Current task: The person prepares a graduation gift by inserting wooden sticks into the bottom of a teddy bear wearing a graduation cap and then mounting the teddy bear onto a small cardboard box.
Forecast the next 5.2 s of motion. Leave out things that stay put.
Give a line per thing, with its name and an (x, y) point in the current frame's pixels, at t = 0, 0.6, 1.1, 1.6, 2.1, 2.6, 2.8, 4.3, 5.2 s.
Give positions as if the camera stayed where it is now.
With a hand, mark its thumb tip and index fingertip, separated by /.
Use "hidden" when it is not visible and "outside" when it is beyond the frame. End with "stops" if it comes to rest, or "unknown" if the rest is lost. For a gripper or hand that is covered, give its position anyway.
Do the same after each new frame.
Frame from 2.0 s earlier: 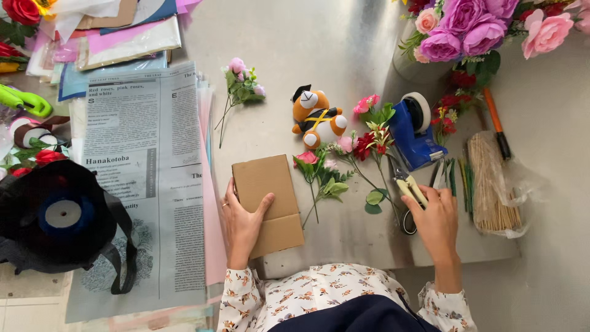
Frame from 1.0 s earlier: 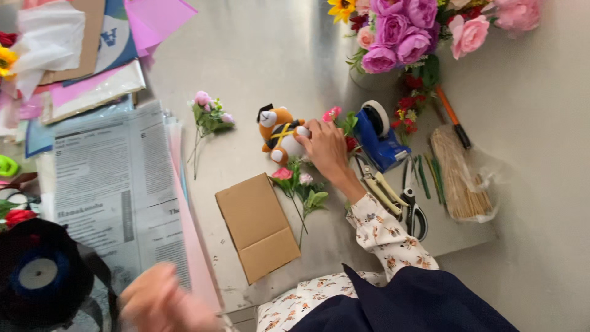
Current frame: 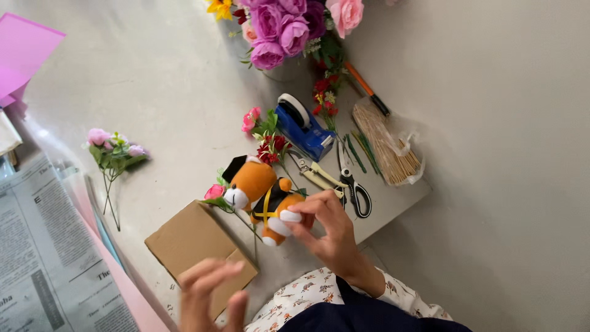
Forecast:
orange graduation teddy bear: (263, 198) (224, 232) (211, 230) (199, 231) (191, 230) (183, 239) (184, 237) (174, 241) (166, 259)
thin wooden stick: hidden hidden hidden hidden hidden hidden hidden (526, 157) (310, 182)
left hand: (267, 279)/(246, 250) (200, 274)/(204, 254) (190, 270)/(192, 246) (180, 274)/(179, 247) (171, 271)/(173, 245) (160, 276)/(161, 249) (167, 281)/(167, 254) (171, 288)/(175, 265) (172, 305)/(154, 283)
right hand: (288, 228)/(292, 215) (404, 171)/(405, 183) (404, 165)/(404, 166) (410, 157)/(414, 158) (405, 162)/(406, 165) (415, 161)/(408, 158) (405, 165)/(406, 163) (535, 192)/(532, 194) (321, 197)/(318, 192)

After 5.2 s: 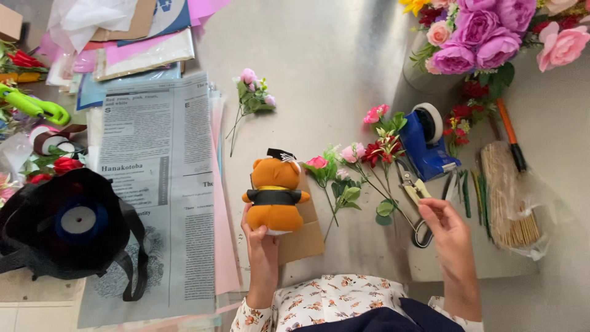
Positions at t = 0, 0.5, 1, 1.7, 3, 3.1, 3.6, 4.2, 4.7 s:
orange graduation teddy bear: (275, 194) (286, 215) (288, 197) (310, 196) (303, 204) (303, 203) (303, 201) (298, 198) (308, 198)
thin wooden stick: (419, 196) (451, 223) (407, 210) (361, 194) (341, 210) (341, 210) (337, 206) (341, 201) (332, 208)
left hand: (265, 232)/(252, 208) (254, 205)/(274, 177) (267, 190)/(254, 173) (322, 216)/(302, 193) (315, 219)/(304, 207) (316, 219)/(305, 207) (320, 213)/(312, 207) (317, 214)/(288, 200) (324, 213)/(301, 198)
right hand: (424, 214)/(422, 209) (407, 208)/(399, 205) (401, 197)/(403, 174) (350, 210)/(347, 195) (326, 216)/(326, 211) (325, 218)/(324, 214) (322, 213)/(323, 206) (347, 211)/(332, 189) (313, 219)/(316, 204)

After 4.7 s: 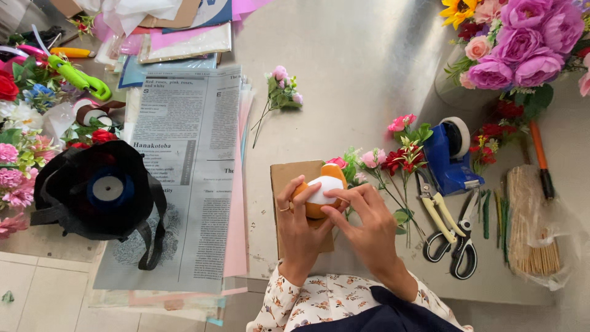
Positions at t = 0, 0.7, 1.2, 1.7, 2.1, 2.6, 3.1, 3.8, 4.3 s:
orange graduation teddy bear: (323, 193) (325, 194) (326, 194) (329, 194) (328, 195) (327, 195) (327, 196) (329, 196) (299, 191)
thin wooden stick: (345, 205) (361, 205) (404, 219) (434, 207) (430, 206) (430, 207) (441, 205) (433, 207) (420, 189)
left hand: (337, 210)/(316, 191) (345, 210)/(321, 191) (347, 209)/(324, 191) (347, 209)/(335, 196) (347, 210)/(336, 197) (347, 211)/(334, 198) (346, 210)/(334, 199) (348, 211)/(338, 199) (294, 187)/(271, 176)
right hand: (326, 213)/(330, 199) (365, 210)/(354, 186) (351, 213)/(352, 207) (355, 205)/(355, 206) (357, 211)/(356, 205) (356, 211)/(355, 208) (361, 208)/(362, 206) (355, 206)/(352, 209) (400, 188)/(391, 181)

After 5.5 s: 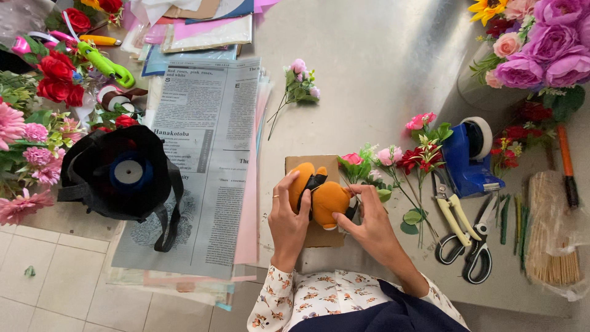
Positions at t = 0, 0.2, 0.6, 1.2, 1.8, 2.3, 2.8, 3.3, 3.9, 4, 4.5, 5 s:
orange graduation teddy bear: (319, 196) (319, 197) (318, 197) (334, 195) (334, 196) (329, 194) (334, 200) (337, 200) (348, 207) stops
thin wooden stick: (358, 198) (358, 201) (358, 203) (410, 217) (351, 203) (344, 204) (349, 207) (352, 205) (361, 213) stops
left hand: (309, 194)/(299, 175) (320, 200)/(312, 180) (312, 199)/(313, 185) (332, 198)/(335, 193) (334, 200)/(340, 195) (324, 193)/(299, 177) (319, 194)/(309, 192) (324, 197)/(308, 187) (328, 202)/(323, 200) (327, 202)/(323, 199) (323, 202)/(315, 195) (322, 198)/(323, 195)
right hand: (335, 218)/(347, 194) (339, 218)/(349, 195) (344, 219)/(351, 193) (364, 210)/(366, 206) (357, 212)/(358, 208) (350, 216)/(348, 207) (356, 213)/(358, 213) (356, 210)/(361, 210) (366, 218)/(367, 217) stops

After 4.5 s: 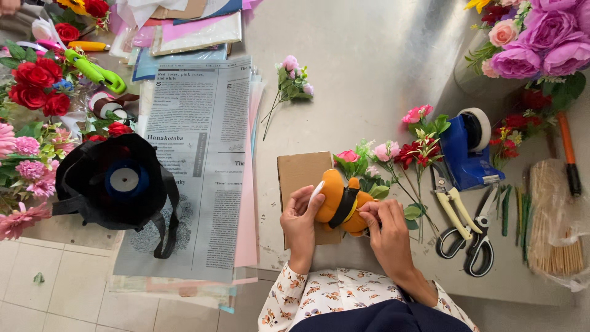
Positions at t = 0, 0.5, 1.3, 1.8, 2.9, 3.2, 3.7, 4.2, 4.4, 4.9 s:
left hand: (321, 199)/(313, 192) (320, 195)/(321, 191) (320, 193)/(322, 192) (323, 197)/(323, 198) (319, 195)/(320, 196) (317, 195)/(318, 192) (320, 195)/(322, 193) (322, 198)/(322, 194) (322, 198)/(321, 194) (320, 196)/(317, 190)

